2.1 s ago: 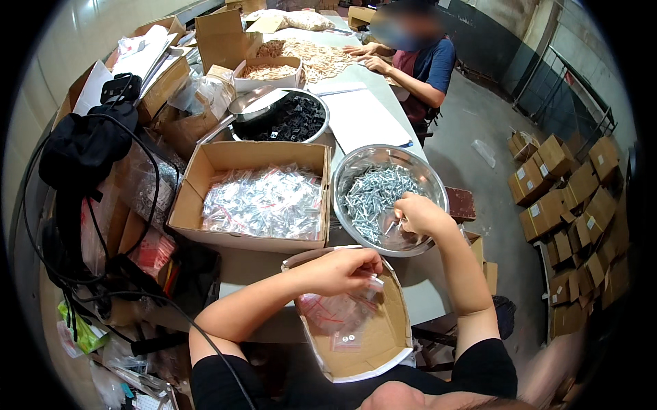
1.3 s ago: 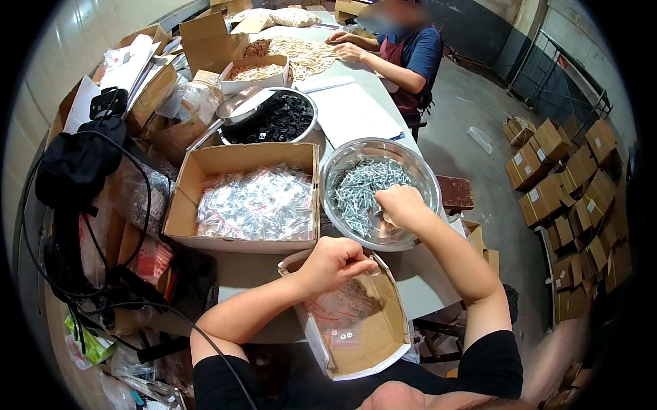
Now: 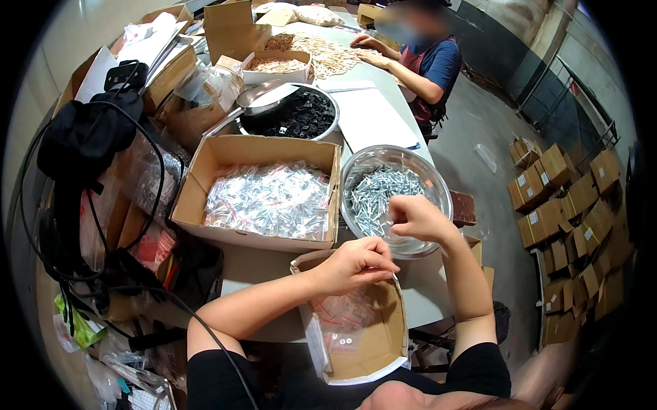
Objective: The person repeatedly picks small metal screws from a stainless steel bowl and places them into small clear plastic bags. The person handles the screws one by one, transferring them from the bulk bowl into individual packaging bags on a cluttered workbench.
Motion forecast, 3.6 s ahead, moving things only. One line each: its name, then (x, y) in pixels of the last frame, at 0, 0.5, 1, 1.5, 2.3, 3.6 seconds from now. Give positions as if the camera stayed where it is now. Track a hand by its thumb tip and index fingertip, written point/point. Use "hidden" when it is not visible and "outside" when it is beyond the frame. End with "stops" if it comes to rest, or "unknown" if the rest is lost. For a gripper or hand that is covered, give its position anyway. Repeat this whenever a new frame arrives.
small clear zip bag: (387, 277) (379, 272) (369, 271) (370, 275) (362, 261) (377, 240)
small bunch of silver screws: (392, 227) (403, 248) (369, 264) (370, 275) hidden (377, 242)
left hand: (391, 280)/(387, 273) (389, 281)/(385, 266) (388, 283)/(386, 264) (388, 300)/(380, 277) (388, 278)/(370, 265) (382, 252)/(377, 229)
right hand: (394, 230)/(398, 220) (402, 255)/(414, 236) (378, 267)/(383, 255) (381, 289)/(377, 276) (345, 288)/(341, 285) (393, 255)/(397, 246)

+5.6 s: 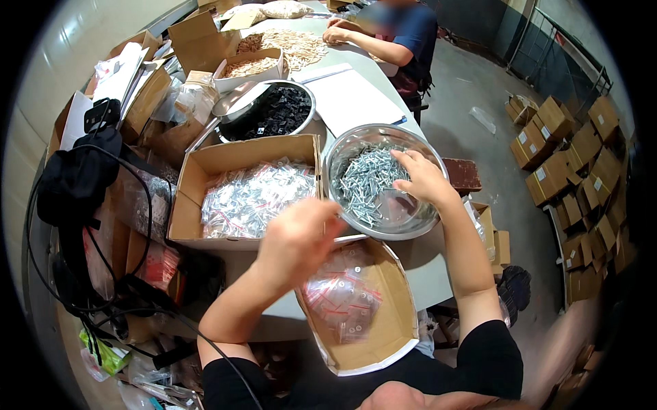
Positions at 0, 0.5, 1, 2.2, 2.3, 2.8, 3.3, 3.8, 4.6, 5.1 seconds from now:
small clear zip bag: hidden hidden (370, 261) (374, 265) (377, 262) (364, 250) (362, 259) (364, 265) (369, 262) (374, 244)
small bunch of silver screws: hidden (403, 187) (400, 183) (395, 188) (395, 190) (384, 227) (364, 252) (367, 258) (370, 266) (376, 249)
left hand: (335, 227)/(331, 222) (357, 280)/(360, 273) (373, 264)/(363, 261) (374, 265)/(371, 260) (381, 264)/(376, 260) (379, 257)/(372, 251) (382, 266)/(372, 254) (384, 282)/(381, 263) (365, 236)/(366, 245) (376, 256)/(373, 238)
right hand: (398, 184)/(398, 160) (402, 197)/(396, 184) (400, 185)/(397, 184) (396, 192)/(393, 187) (397, 192)/(393, 187) (390, 228)/(384, 223) (378, 254)/(372, 247) (375, 264)/(372, 254) (371, 245)/(375, 247) (376, 232)/(384, 236)

